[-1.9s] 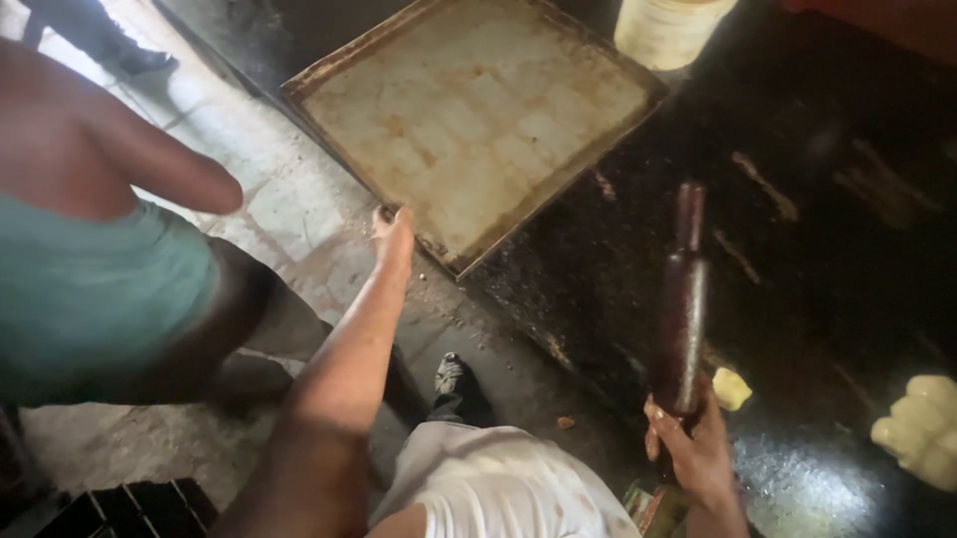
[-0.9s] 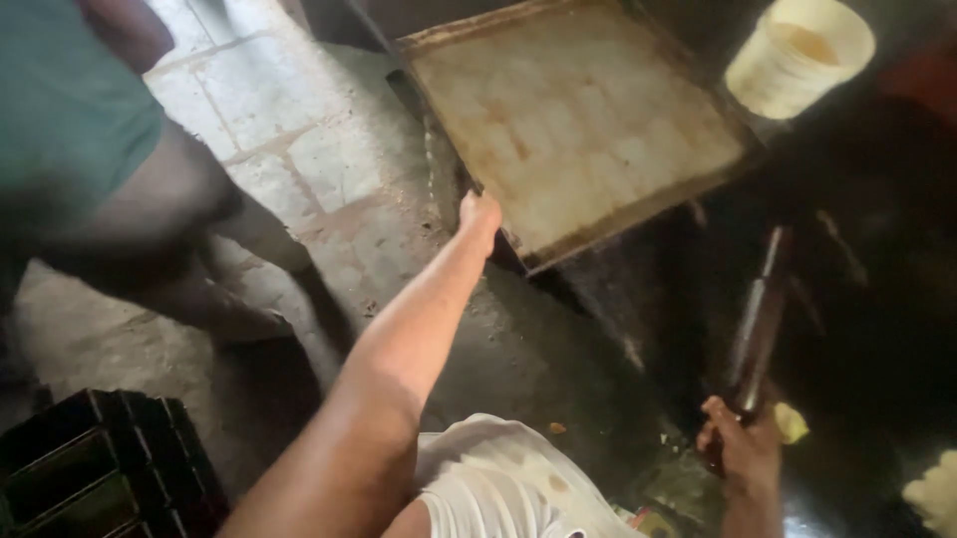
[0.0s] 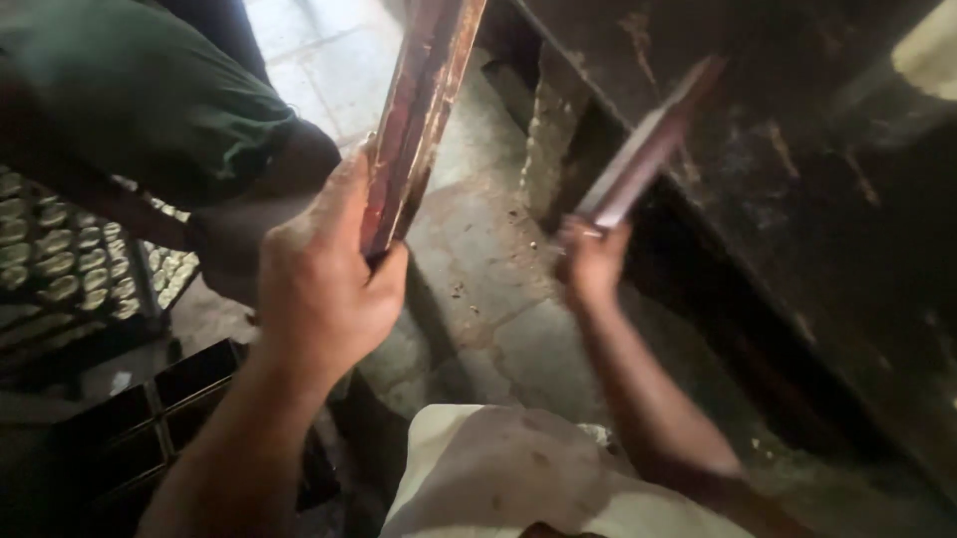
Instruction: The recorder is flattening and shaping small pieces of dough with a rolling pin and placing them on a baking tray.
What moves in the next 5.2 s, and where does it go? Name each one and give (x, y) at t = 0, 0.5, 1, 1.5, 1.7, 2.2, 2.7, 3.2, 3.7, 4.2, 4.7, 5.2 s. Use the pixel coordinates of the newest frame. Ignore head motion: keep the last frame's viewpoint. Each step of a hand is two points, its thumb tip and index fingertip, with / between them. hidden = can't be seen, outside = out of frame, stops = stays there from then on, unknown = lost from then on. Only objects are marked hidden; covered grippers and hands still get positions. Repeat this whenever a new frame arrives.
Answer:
square metal baking tray: (426, 105) (441, 183) (599, 92) outside outside outside (881, 141) stops
dark wooden rolling pin: (628, 172) (582, 229) outside outside outside outside (847, 390) (874, 345) outside (940, 460) (903, 441) (854, 277)
left hand: (393, 234)/(366, 148) (367, 253)/(361, 202) (422, 178)/(416, 132) (712, 111)/(680, 69) (718, 79)/(680, 22) (699, 119)/(698, 42) (804, 384)/(919, 374) (822, 347)/(872, 301) (904, 326)/outside (888, 449)/(949, 421) (851, 423)/(926, 408) (787, 288)/(814, 240)
right hand: (574, 222)/(599, 213) (577, 296)/(601, 259) (954, 368)/outside (930, 380)/outside (921, 407)/outside (952, 438)/outside (851, 486)/(886, 434) (939, 473)/outside (833, 469)/(929, 454) outside outside outside

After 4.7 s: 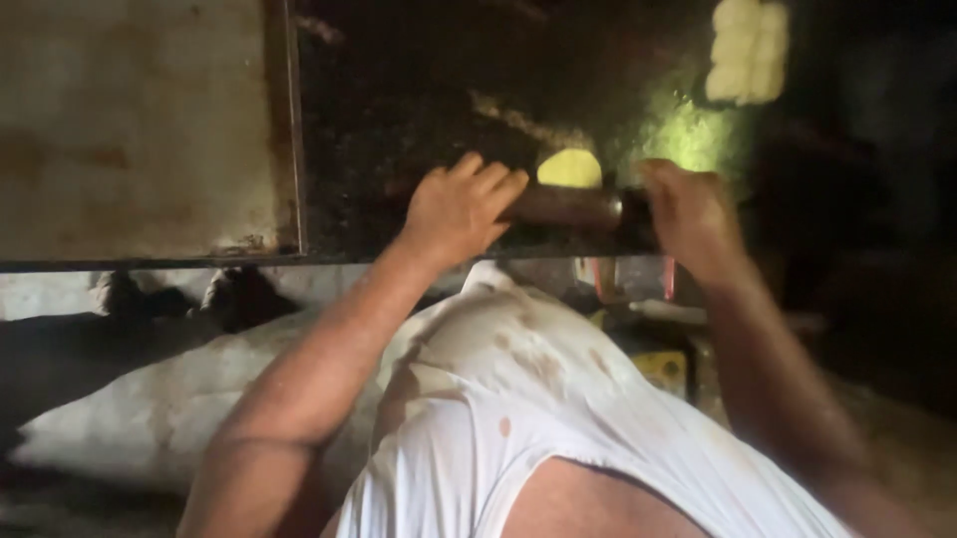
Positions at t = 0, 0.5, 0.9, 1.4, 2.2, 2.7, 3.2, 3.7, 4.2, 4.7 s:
dark wooden rolling pin: (546, 206) (296, 196) (180, 209) (220, 199) (373, 97) (465, 161) (512, 208) (312, 235) (20, 220) (20, 202)
small pale dough piece: (570, 172) (506, 211) (276, 199) (213, 217) stops
small pale dough piece: (724, 82) hidden hidden hidden (610, 153) (529, 173) (529, 173) (523, 210) (125, 151) (123, 170)
left hand: (507, 232)/(522, 175) (287, 244)/(228, 210) (206, 255)/(126, 234) (235, 248)/(171, 233) (360, 168)/(300, 123) (435, 185)/(415, 124) (459, 233)/(470, 161) (288, 292)/(255, 229) (53, 277)/outside (43, 259)/outside
right hand: (656, 183)/(644, 167) (592, 176)/(590, 157) (411, 189)/(394, 183) (431, 174)/(416, 178) (619, 181)/(612, 138) (597, 196)/(601, 180) (631, 183)/(629, 181) (577, 206)/(578, 182) (285, 156)/(264, 148) (284, 203)/(270, 186)

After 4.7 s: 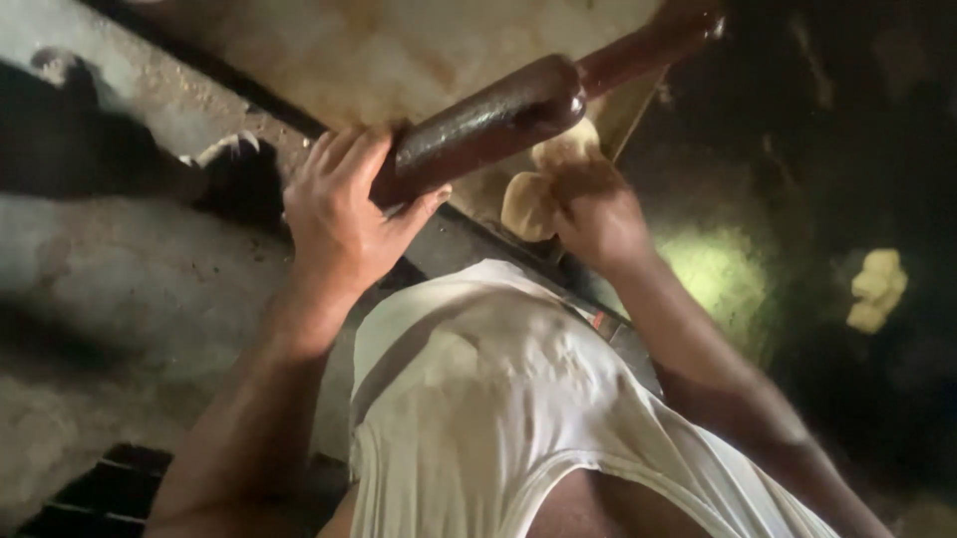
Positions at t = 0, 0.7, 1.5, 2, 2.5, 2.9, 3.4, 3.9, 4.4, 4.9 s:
dark wooden rolling pin: (478, 130) (609, 159) (668, 253) (643, 266) (542, 241) (504, 218) (577, 177) (601, 184) (610, 229) (592, 265)
small pale dough piece: (568, 146) (511, 102) stops
small pale dough piece: hidden (858, 261) (694, 263) (694, 263) (666, 278) (557, 23) (519, 17) stops
small pale dough piece: (891, 216) (891, 216) (891, 216) (891, 216) (891, 216) (891, 216) (880, 255) (745, 265) (656, 253) (656, 253)
left hand: (444, 182)/(405, 126) (574, 206)/(554, 158) (636, 257)/(646, 202) (596, 269)/(646, 238) (482, 269)/(495, 194) (447, 249)/(448, 180) (537, 209)/(535, 144) (555, 218)/(554, 153) (587, 236)/(595, 185) (554, 263)/(602, 223)
right hand: (553, 201)/(550, 179) (867, 278)/(870, 256) (789, 281)/(787, 280) (719, 273)/(725, 257) (692, 284)/(692, 248) (564, 108)/(548, 96) (868, 267)/(885, 250) (705, 295)/(732, 242) (731, 250)/(731, 258) (668, 256)/(680, 228)

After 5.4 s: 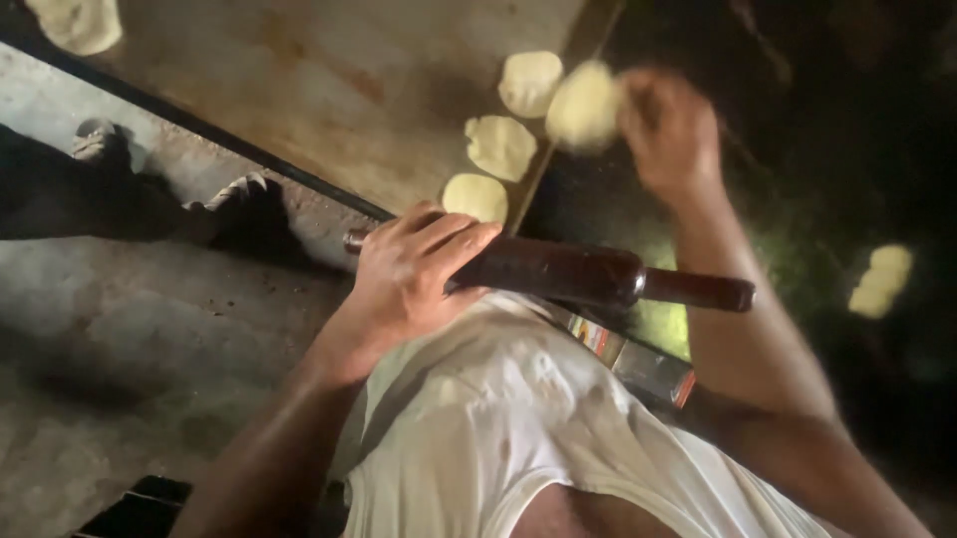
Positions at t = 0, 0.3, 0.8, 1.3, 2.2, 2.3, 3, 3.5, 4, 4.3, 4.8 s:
dark wooden rolling pin: (541, 269) (508, 248) (530, 228) (575, 225) (607, 330) (589, 358) (436, 270) (530, 274) (567, 291) (590, 271) (635, 305)
small pale dough piece: (585, 106) (504, 95) stops
small pale dough piece: (869, 300) (869, 300) (857, 320) (691, 312) (648, 300) (654, 306) outside hidden hidden hidden hidden
small pale dough piece: (881, 279) (881, 279) (881, 279) (881, 279) (881, 279) (881, 279) (881, 279) (846, 300) (697, 332) (673, 342) (679, 314)
left hand: (483, 296)/(497, 230) (460, 286)/(460, 220) (490, 257)/(485, 209) (526, 265)/(524, 209) (562, 330)/(607, 287) (538, 356)/(589, 311) (405, 299)/(386, 237) (489, 289)/(492, 235) (519, 321)/(518, 266) (552, 292)/(565, 241) (607, 318)/(637, 257)
right hand: (624, 102)/(624, 89) (638, 86)/(612, 76) (901, 332)/(885, 328) (603, 335)/(657, 284) (684, 298)/(699, 272) (678, 305)/(687, 285) (590, 19)/outside (814, 294)/(838, 285) (668, 336)/(713, 301) (627, 374)/(658, 330) (762, 337)/(757, 333)

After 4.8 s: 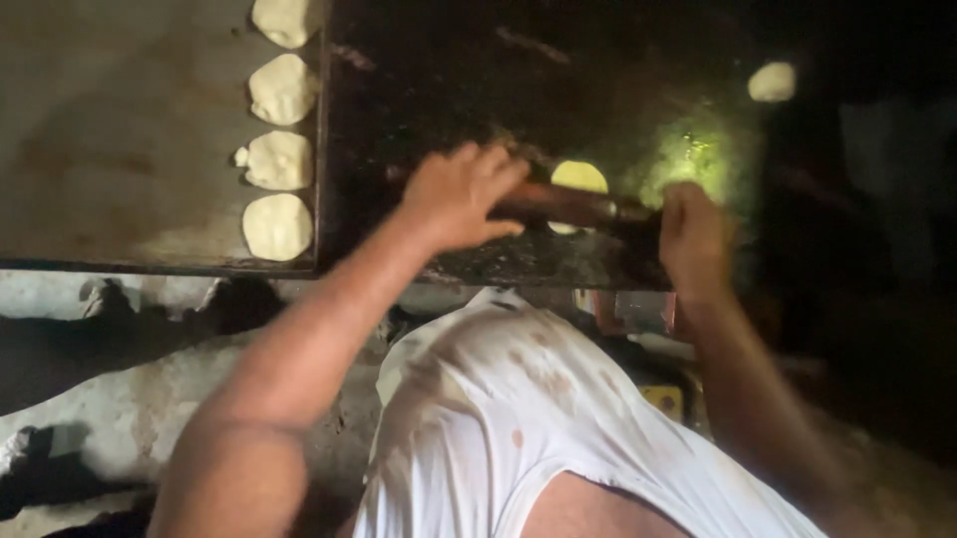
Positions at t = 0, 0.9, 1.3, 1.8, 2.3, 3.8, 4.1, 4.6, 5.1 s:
dark wooden rolling pin: (541, 200) (267, 271) (239, 253) (271, 246) (251, 223) (263, 220) (265, 218) (352, 198) (389, 206)
small pale dough piece: (772, 82) (772, 82) (772, 82) (772, 82) (772, 82) (772, 82) (772, 82) (772, 82) (678, 135)
left hand: (515, 219)/(520, 152) (249, 321)/(202, 271) (222, 302)/(168, 251) (248, 295)/(201, 243) (242, 273)/(185, 229) (246, 274)/(194, 222) (253, 268)/(199, 220) (319, 244)/(286, 188) (362, 251)/(335, 190)
right hand: (669, 190)/(666, 189) outside outside outside outside outside (532, 41)/(534, 35) (547, 327)/(552, 317) (716, 256)/(706, 252)

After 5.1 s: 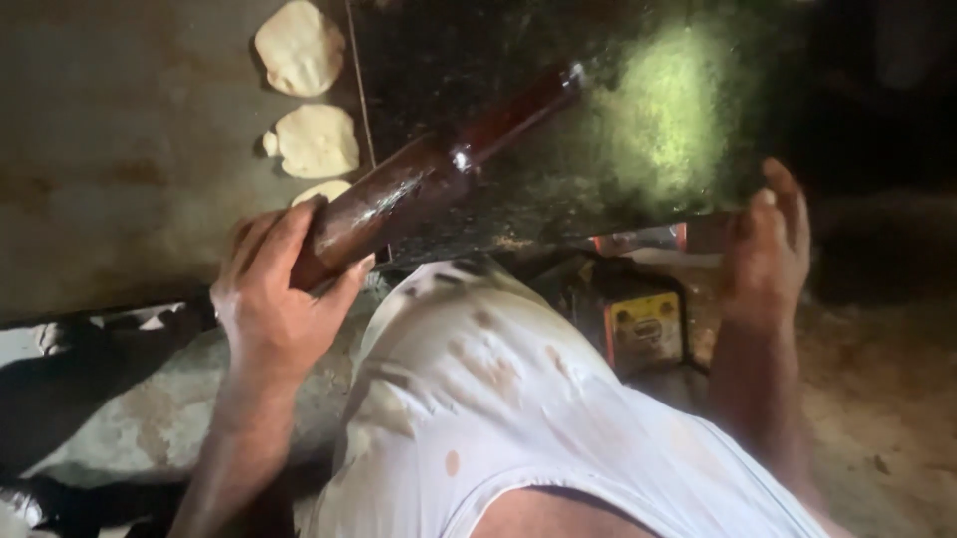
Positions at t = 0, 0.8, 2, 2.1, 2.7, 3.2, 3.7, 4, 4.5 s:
dark wooden rolling pin: (381, 205) (380, 194) (485, 290) (450, 327) outside outside outside outside outside
small pale dough piece: (687, 98) (577, 158) (532, 215) (531, 225) (56, 320) outside stops
left hand: (362, 260)/(314, 201) (364, 255)/(311, 209) (432, 290)/(457, 247) (392, 336)/(415, 286) outside outside outside outside (21, 396)/outside
right hand: (771, 191)/(758, 188) (605, 161)/(594, 115) (559, 202)/(553, 165) (554, 224)/(546, 191) (181, 279)/(159, 257) (250, 271)/(201, 267) (193, 55)/(189, 28) (202, 122)/(202, 106) (708, 296)/(696, 305)

